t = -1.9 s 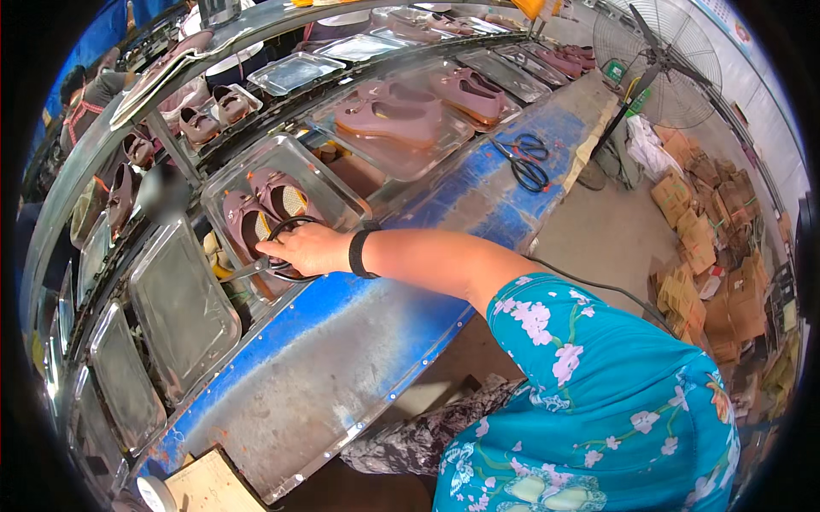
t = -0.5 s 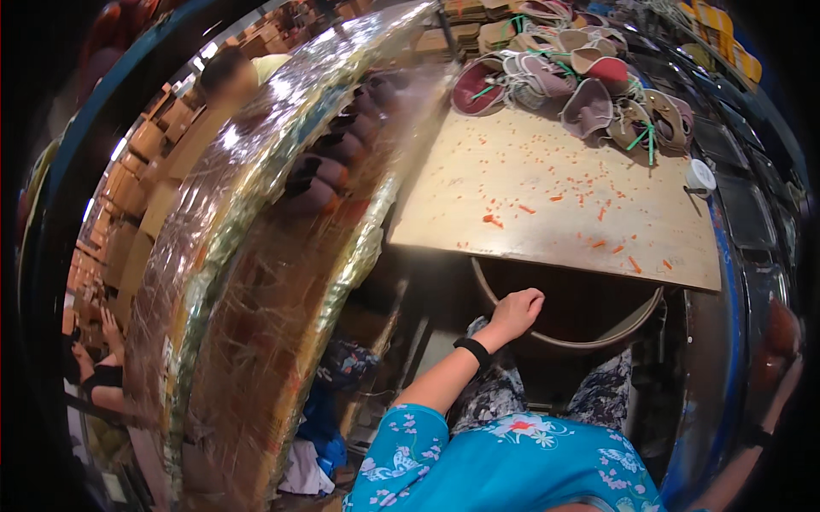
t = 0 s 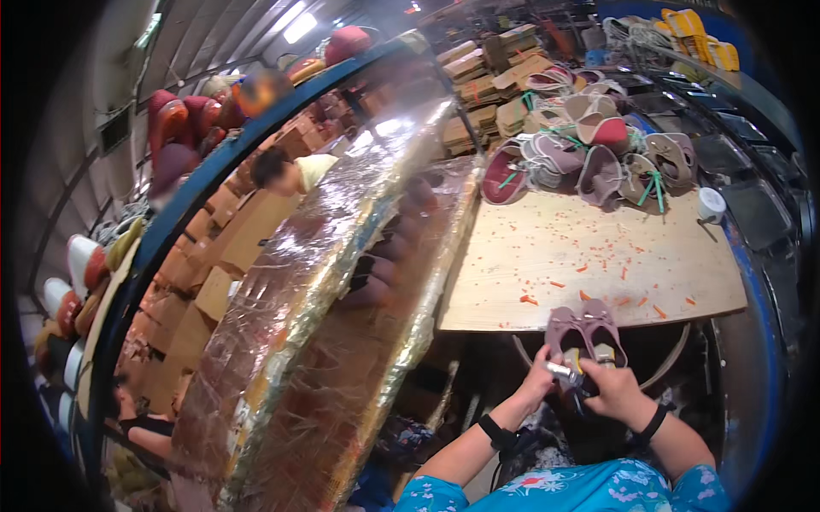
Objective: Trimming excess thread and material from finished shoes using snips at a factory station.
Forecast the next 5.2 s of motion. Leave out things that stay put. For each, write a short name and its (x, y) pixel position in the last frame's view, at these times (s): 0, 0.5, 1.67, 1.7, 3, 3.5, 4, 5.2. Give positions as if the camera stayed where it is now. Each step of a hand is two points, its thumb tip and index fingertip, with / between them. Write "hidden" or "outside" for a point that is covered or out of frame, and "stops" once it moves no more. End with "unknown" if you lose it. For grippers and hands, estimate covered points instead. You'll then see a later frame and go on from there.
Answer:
black-handled scissors: (571, 379) (576, 400) (582, 394) (583, 395) (603, 389) (615, 393) (616, 412) (615, 412)
pair of mauve shoes with orange soles: (583, 338) (586, 347) (586, 347) (585, 348) (543, 405) (559, 394) (551, 370) (562, 371)
left hand: (562, 357)/(554, 347) (510, 420)/(516, 397) (594, 364)/(570, 368) (593, 362)/(572, 362) (544, 404)/(553, 399) (550, 397)/(563, 396) (554, 373)/(568, 376) (554, 342)/(571, 333)
right hand: (589, 399)/(583, 365) (584, 417)/(580, 381) (583, 415)/(590, 378) (584, 415)/(590, 378) (594, 406)/(607, 380) (602, 417)/(613, 383) (611, 432)/(618, 403) (613, 429)/(618, 403)

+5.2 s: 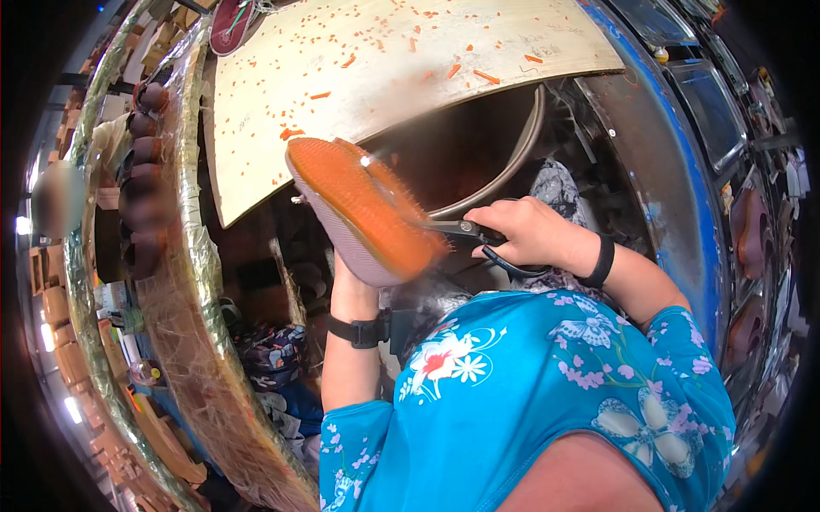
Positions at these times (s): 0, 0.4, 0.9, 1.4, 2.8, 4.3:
black-handled scissors: (471, 232) (495, 229) (515, 218) (506, 211) (535, 166) (603, 78)
pair of mauve shoes with orange soles: (361, 211) (343, 202) (350, 164) (350, 160) hidden hidden
pair of mauve shoes with orange soles: (751, 233) (751, 233) (751, 233) (751, 233) (751, 233) (734, 87)
left hand: (323, 183)/(350, 155) (315, 176)/(324, 148) (347, 176)/(338, 177) (369, 242)/(353, 230) (386, 129)/(399, 98) (449, 147)/(467, 151)
right hand: (481, 255)/(469, 219) (501, 258)/(491, 216) (516, 247)/(514, 206) (510, 242)/(509, 203) (539, 194)/(542, 169) (615, 128)/(633, 74)

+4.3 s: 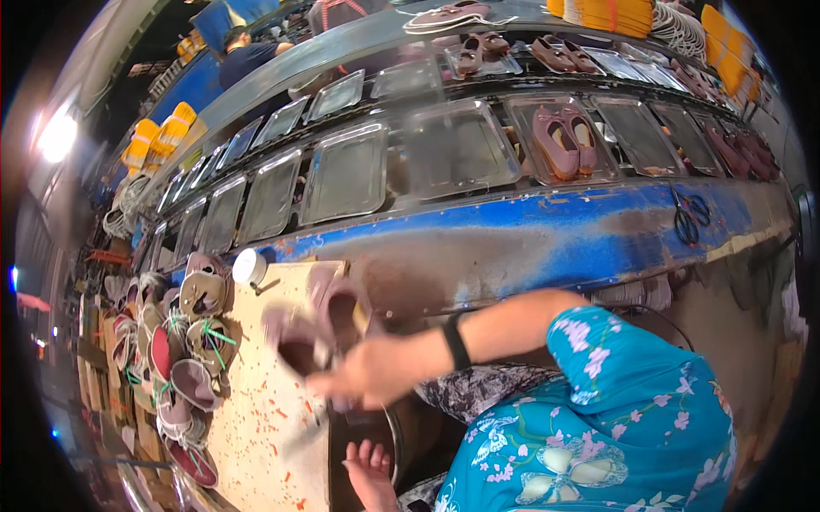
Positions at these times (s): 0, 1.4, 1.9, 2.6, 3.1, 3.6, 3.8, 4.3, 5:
black-handled scissors: (320, 412) (379, 410) (364, 487) (388, 475) (405, 477) (412, 474) (416, 469) (422, 470) (416, 434)
pair of mauve shoes with orange soles: (320, 326) (373, 475) outside (399, 500) (385, 510) outside outside (371, 498) (352, 485)
left hand: (348, 462)/(358, 445) (367, 492)/(371, 489) outside outside/(396, 508) unknown
right hand: (356, 404)/(320, 386) (387, 426)/(379, 417) (387, 498)/(360, 482) (407, 486)/(383, 474) (420, 476)/(399, 473) (427, 473)/(409, 469) (437, 474)/(412, 465) (438, 474)/(420, 468) (434, 440)/(412, 430)

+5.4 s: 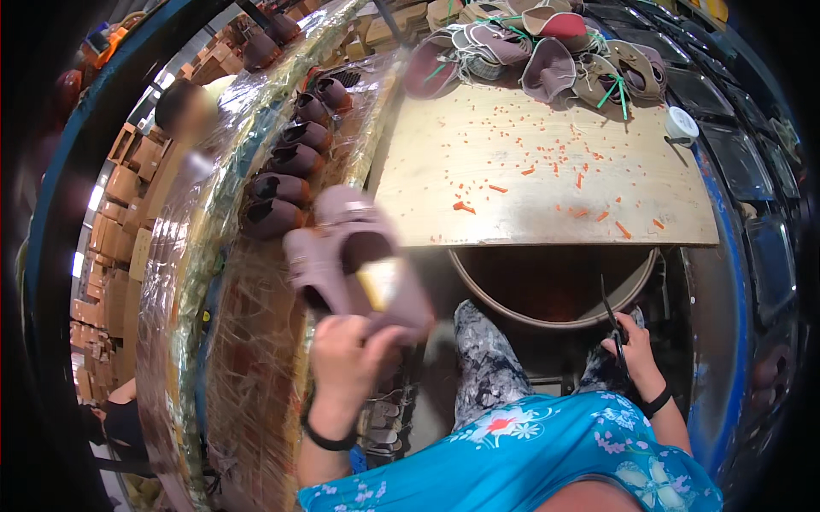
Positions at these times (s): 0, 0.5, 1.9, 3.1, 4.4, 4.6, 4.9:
black-handled scissors: (614, 325) (591, 250) (561, 155) (558, 148) (559, 146) (559, 144) (552, 147)
pair of mauve shoes with orange soles: (354, 262) (289, 181) hidden hidden (291, 176) (243, 276) (241, 302)
pair of mauve shoes with orange soles: (323, 102) (323, 102) (328, 72) stops
pair of mauve shoes with orange soles: (301, 147) (301, 147) hidden (304, 104) stops
left hand: (402, 328)/(374, 333) (326, 180)/(313, 158) (353, 79)/(342, 80) (329, 94)/(316, 98) (317, 156)/(294, 141) (267, 261)/(232, 250) (257, 286)/(242, 287)
right hand: (603, 346)/(615, 317) (588, 273)/(594, 242) (566, 158)/(556, 142) (558, 154)/(555, 134) stops

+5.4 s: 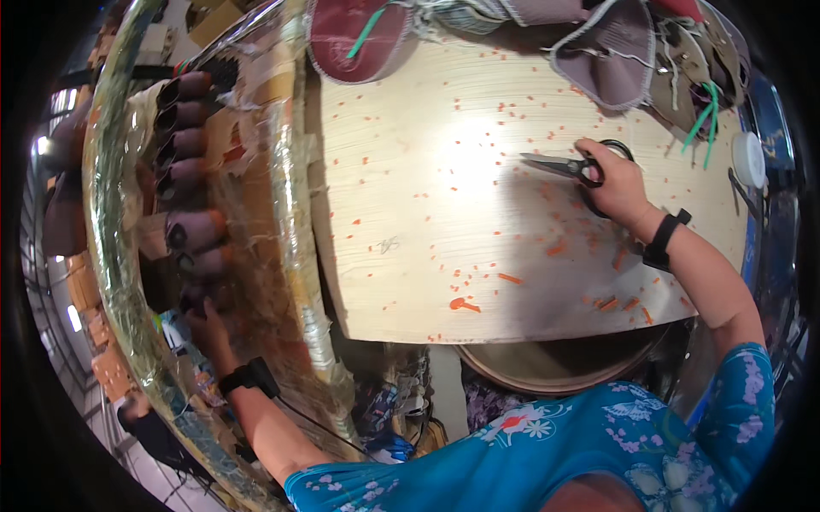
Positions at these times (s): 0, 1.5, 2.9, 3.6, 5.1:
black-handled scissors: (577, 168) (750, 311) hidden (528, 430) (583, 400)
pair of mauve shoes with orange soles: (200, 300) hidden (233, 346) stops
pair of mauve shoes with orange soles: hidden (767, 306) (772, 285) (562, 383) (490, 390)
left hand: (206, 298)/(192, 306) (585, 329)/(586, 306) (593, 361)/(582, 351) (528, 373)/(538, 356) (481, 406)/(491, 390)
right hand: (581, 177)/(581, 145) (742, 320)/(755, 312) (782, 277)/(793, 270) (545, 421)/(532, 429) (569, 418)/(584, 389)

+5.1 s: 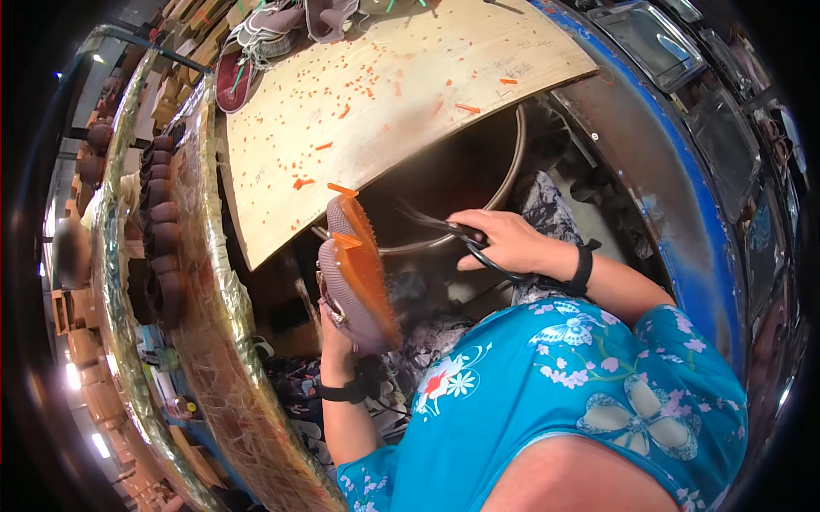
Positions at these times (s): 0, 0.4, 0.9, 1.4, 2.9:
black-handled scissors: (461, 233) (431, 233) (447, 248) (464, 258) (500, 237)
pair of mauve shoes with orange soles: (356, 274) (371, 296) (391, 282) (335, 276) (361, 216)
left hand: (346, 287)/(353, 270) (365, 301)/(378, 282) (375, 294)/(386, 282) (347, 279)/(364, 266) (363, 239)/(357, 237)
right hand: (462, 266)/(453, 221) (437, 264)/(428, 223) (449, 280)/(438, 239) (477, 285)/(464, 248) (496, 260)/(492, 229)

